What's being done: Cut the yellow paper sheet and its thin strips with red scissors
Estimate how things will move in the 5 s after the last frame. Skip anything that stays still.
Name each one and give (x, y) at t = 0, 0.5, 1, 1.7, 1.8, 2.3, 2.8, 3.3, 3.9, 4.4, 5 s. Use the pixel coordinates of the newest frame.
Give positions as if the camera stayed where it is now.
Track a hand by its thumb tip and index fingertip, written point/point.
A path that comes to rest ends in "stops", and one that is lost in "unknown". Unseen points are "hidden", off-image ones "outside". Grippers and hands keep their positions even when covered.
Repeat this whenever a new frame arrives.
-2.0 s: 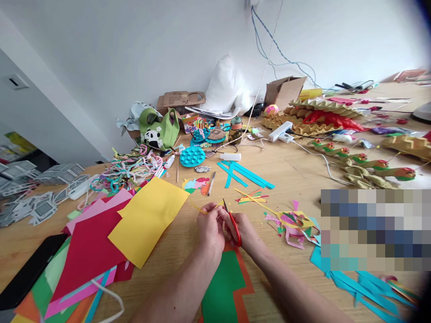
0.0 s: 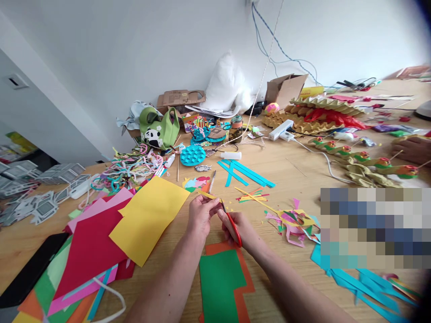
red-handled scissors: (231, 223) (231, 223) (231, 223) (231, 223) (231, 223) (231, 222) (231, 222) (232, 221) (231, 222) (233, 221) (247, 213)
right hand: (215, 211)/(224, 229) (215, 211)/(225, 229) (216, 211)/(226, 229) (216, 211)/(226, 229) (216, 211)/(226, 228) (216, 212)/(226, 228) (216, 213)/(227, 230) (218, 209)/(224, 227) (217, 212)/(225, 229) (219, 209)/(226, 226) (236, 197)/(235, 215)

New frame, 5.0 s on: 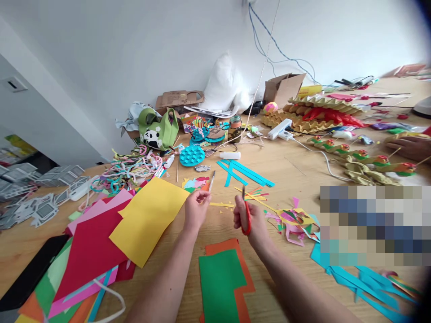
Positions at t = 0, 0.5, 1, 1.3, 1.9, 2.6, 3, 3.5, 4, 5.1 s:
red-handled scissors: (246, 213) (255, 207) (258, 207) (263, 205) (263, 204) (250, 212) (249, 214) (237, 223) (233, 222) (233, 221)
thin yellow paper strip: (213, 204) (215, 204) (214, 204) (213, 204) (213, 203) (220, 212) (221, 221) (208, 212) (220, 200) (222, 200)
left hand: (213, 198)/(212, 195) (221, 206)/(222, 201) (222, 206)/(227, 207) (222, 205)/(223, 206) (223, 205)/(223, 207) (224, 206)/(224, 205) (235, 209)/(230, 210) (223, 199)/(219, 203) stops
right hand: (235, 197)/(235, 215) (247, 192)/(243, 206) (252, 190)/(246, 206) (259, 187)/(251, 203) (259, 188)/(251, 204) (236, 199)/(235, 209) (231, 204)/(234, 215) (225, 210)/(223, 226) (217, 214)/(224, 227) (216, 212)/(225, 226)

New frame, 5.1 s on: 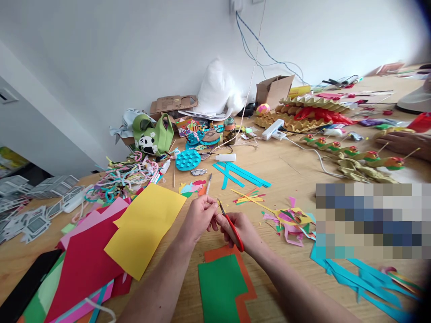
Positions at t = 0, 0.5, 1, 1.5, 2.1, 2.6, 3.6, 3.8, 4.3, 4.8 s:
thin yellow paper strip: (218, 204) (218, 203) (217, 203) (218, 203) (214, 205) (214, 207) stops
left hand: (219, 203)/(217, 206) (219, 203)/(217, 207) (219, 204)/(217, 207) (222, 205)/(219, 210) (215, 204)/(213, 207) (215, 206)/(213, 210) (214, 207)/(212, 210) stops

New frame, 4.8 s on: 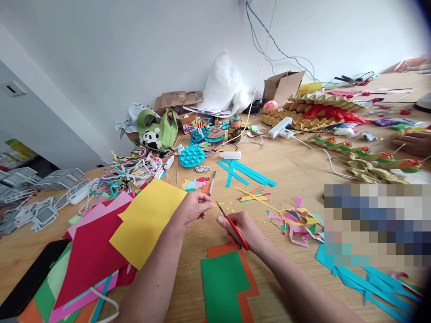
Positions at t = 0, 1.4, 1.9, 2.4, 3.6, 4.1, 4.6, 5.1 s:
thin yellow paper strip: (215, 205) (223, 199) (224, 199) (224, 199) (216, 214) (206, 221) (198, 222) (198, 222)
left hand: (216, 204)/(214, 207) (224, 199)/(222, 201) (226, 200)/(223, 202) (226, 200)/(224, 202) (228, 202)/(225, 204) (223, 203)/(220, 206) (218, 204)/(214, 205) (218, 205)/(216, 207)
right hand: (215, 220)/(231, 234) (221, 207)/(229, 227) (221, 207)/(228, 226) (221, 208)/(229, 226) (221, 208)/(230, 227) (220, 208)/(230, 228) (217, 213)/(226, 234) (216, 216)/(227, 236)

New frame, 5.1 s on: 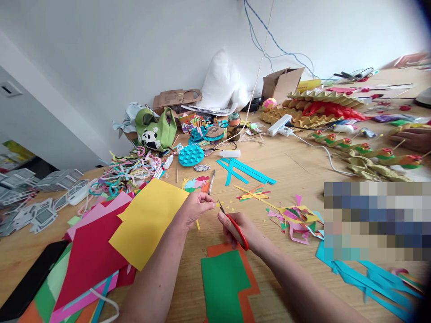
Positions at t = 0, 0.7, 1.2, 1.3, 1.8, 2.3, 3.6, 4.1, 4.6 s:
thin yellow paper strip: (198, 222) (195, 223) (195, 223) (195, 223) (195, 224) (197, 222) (212, 218) stops

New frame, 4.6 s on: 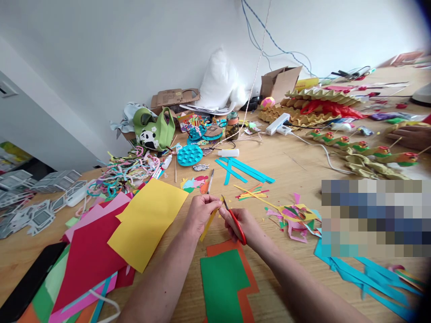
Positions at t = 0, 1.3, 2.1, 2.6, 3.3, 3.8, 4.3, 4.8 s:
thin yellow paper strip: (210, 221) (209, 221) (209, 219) (209, 219) (209, 219) (206, 217) (216, 203) (215, 205)
left hand: (225, 202)/(222, 205) (223, 202)/(222, 204) (223, 203)/(222, 206) (224, 202)/(222, 206) (225, 202)/(222, 207) (223, 204)/(222, 207) (217, 204)/(215, 206) (216, 206)/(215, 208)

